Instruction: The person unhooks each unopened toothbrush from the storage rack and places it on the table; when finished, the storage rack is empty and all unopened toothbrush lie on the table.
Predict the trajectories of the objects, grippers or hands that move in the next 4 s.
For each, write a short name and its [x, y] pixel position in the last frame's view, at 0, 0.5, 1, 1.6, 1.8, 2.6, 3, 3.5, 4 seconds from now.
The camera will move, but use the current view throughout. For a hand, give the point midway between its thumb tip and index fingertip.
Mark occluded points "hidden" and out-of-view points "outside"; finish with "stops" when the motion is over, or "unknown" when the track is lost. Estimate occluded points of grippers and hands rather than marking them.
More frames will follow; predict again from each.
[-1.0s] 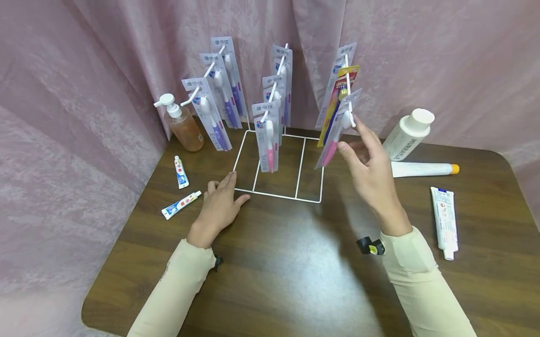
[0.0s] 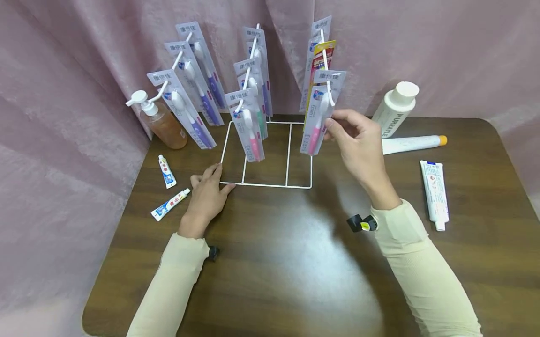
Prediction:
pink toothbrush in white pack: [321, 114] [344, 112] [334, 146] [328, 162] [327, 166] stops
right hand: [323, 122] [343, 119] [336, 140] [330, 152] [327, 156] [326, 161] [327, 162] [328, 161] [326, 112]

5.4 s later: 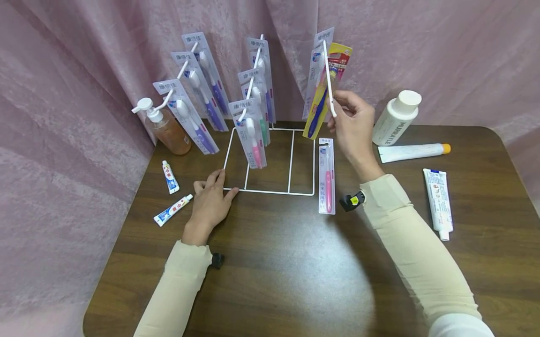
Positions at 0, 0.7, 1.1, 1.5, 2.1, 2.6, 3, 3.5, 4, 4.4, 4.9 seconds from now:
blue toothbrush in yellow pack: [325, 93] [345, 129] [345, 155] [344, 167] [342, 175] [343, 176] stops
right hand: [325, 98] [345, 123] [345, 146] [343, 158] [341, 167] [342, 168] [343, 170] [343, 170] [344, 169] [340, 145] [325, 87]

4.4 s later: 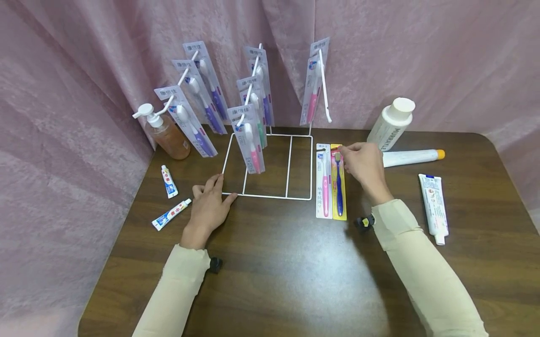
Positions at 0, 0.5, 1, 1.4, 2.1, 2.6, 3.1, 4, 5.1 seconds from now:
pink toothbrush in white pack: [314, 83] [314, 83] [310, 84] [306, 86] [329, 92] [345, 138] [351, 171] [350, 181] [348, 182]
right hand: [337, 150] [322, 93] [308, 88] [304, 97] [326, 98] [345, 131] [350, 161] [351, 173] [352, 176]

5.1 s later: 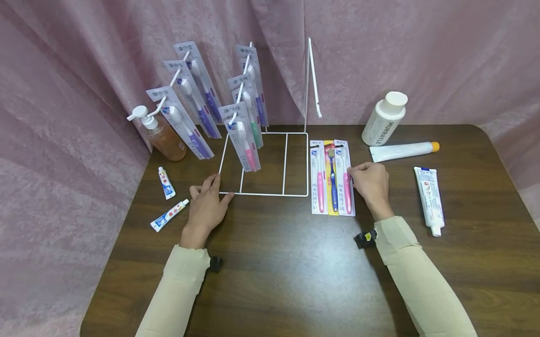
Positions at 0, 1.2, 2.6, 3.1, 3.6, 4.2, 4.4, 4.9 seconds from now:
pink toothbrush in white pack: [242, 139] [240, 140] [268, 142] [317, 170] [356, 173] [360, 178] stops
right hand: [348, 172] [248, 144] [277, 147] [322, 168] [360, 166] [364, 169] stops

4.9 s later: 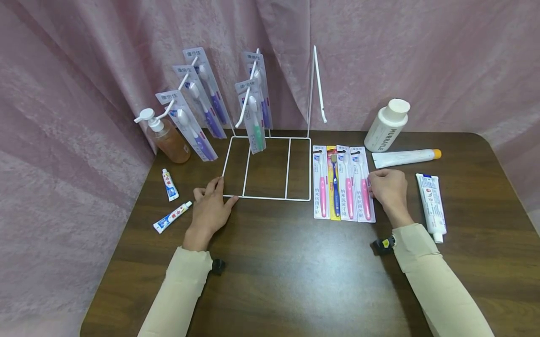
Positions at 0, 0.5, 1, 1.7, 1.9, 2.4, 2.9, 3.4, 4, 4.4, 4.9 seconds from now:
green toothbrush in white pack: [252, 118] [252, 118] [252, 118] [252, 118] [251, 119] [260, 121] [267, 116] [287, 158] [314, 250] [320, 270] [322, 271]
right hand: [367, 177] [368, 178] [342, 161] [258, 119] [255, 122] [262, 121] [271, 116] [290, 155] [316, 238] [321, 257] [325, 259]

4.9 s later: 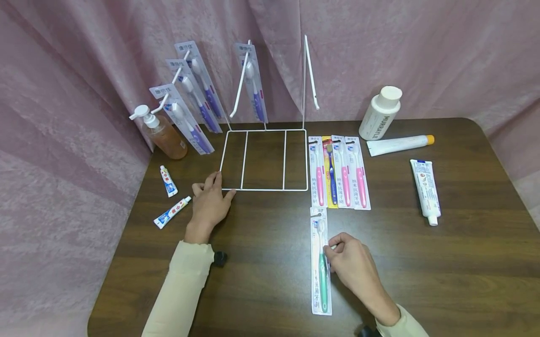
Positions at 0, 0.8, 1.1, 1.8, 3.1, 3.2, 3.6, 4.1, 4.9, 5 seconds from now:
purple toothbrush in white pack: [253, 84] [253, 84] [253, 84] [253, 84] [256, 88] [257, 89] [265, 91] [283, 138] [336, 233] [337, 240]
right hand: [323, 248] [325, 247] [318, 196] [263, 90] [258, 89] [260, 88] [270, 90] [288, 134] [340, 225] [342, 229]

